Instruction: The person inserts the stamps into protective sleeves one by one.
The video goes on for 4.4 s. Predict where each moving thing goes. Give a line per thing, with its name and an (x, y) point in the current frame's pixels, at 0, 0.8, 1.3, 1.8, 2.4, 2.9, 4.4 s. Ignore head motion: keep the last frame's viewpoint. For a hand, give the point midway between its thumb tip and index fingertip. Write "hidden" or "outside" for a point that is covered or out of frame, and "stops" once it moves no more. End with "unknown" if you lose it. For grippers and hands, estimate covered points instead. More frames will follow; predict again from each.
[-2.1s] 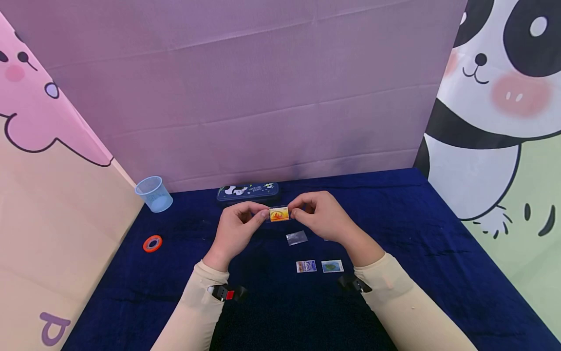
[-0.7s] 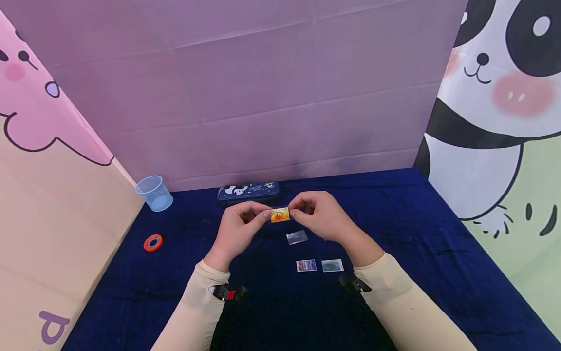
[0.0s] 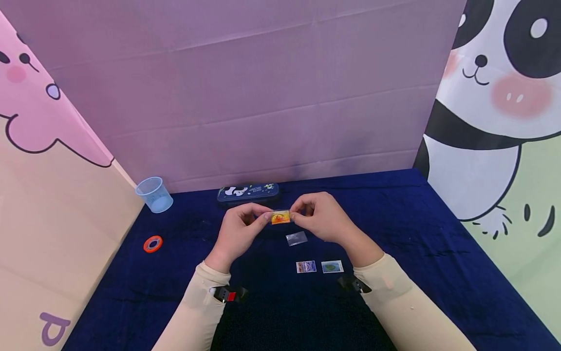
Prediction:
yellow-orange stamp: (280, 217) (281, 216) (279, 215) (279, 215) (271, 213) (264, 214) (262, 229)
clear plastic sleeve: (279, 217) (279, 216) (279, 215) (279, 215) (273, 213) (266, 214) (263, 229)
left hand: (282, 212) (283, 211) (282, 210) (281, 210) (275, 207) (269, 209) (268, 223)
right hand: (301, 215) (301, 214) (301, 214) (302, 214) (301, 212) (309, 218) (316, 251)

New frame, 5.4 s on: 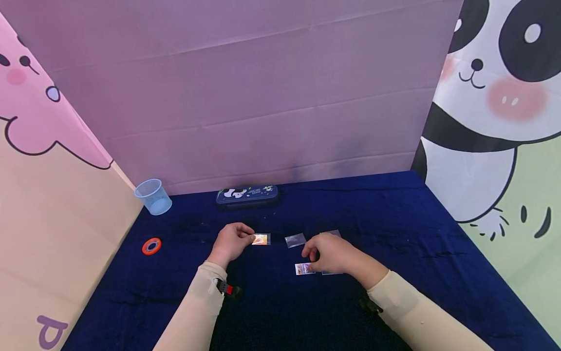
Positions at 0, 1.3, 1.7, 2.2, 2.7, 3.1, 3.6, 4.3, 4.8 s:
purple and brown stamp: (304, 268) (308, 255) (314, 228) (318, 216) (317, 216) (317, 215) (317, 215) (312, 210) (305, 203)
clear plastic sleeve: (295, 240) (295, 240) (295, 240) (297, 240) (297, 245) (298, 242) (285, 220) (277, 206) (278, 203)
left hand: (266, 233) (269, 231) (288, 227) (304, 234) (304, 239) (304, 236) (290, 214) (278, 200) (278, 202)
right hand: (316, 260) (324, 250) (328, 224) (332, 212) (331, 211) (330, 211) (332, 212) (325, 205) (319, 198)

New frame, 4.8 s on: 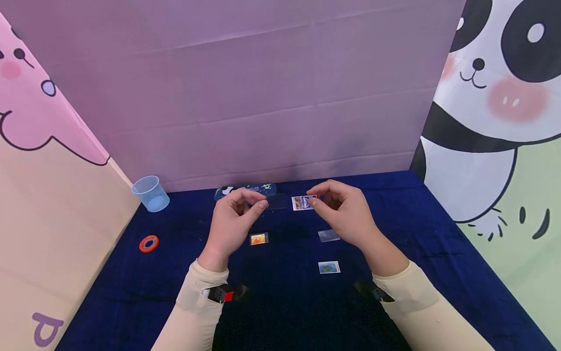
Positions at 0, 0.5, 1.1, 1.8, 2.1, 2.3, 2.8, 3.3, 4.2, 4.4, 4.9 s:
left hand: (277, 201) (280, 202) (282, 203) (284, 204) (284, 204) (284, 204) (283, 205) stops

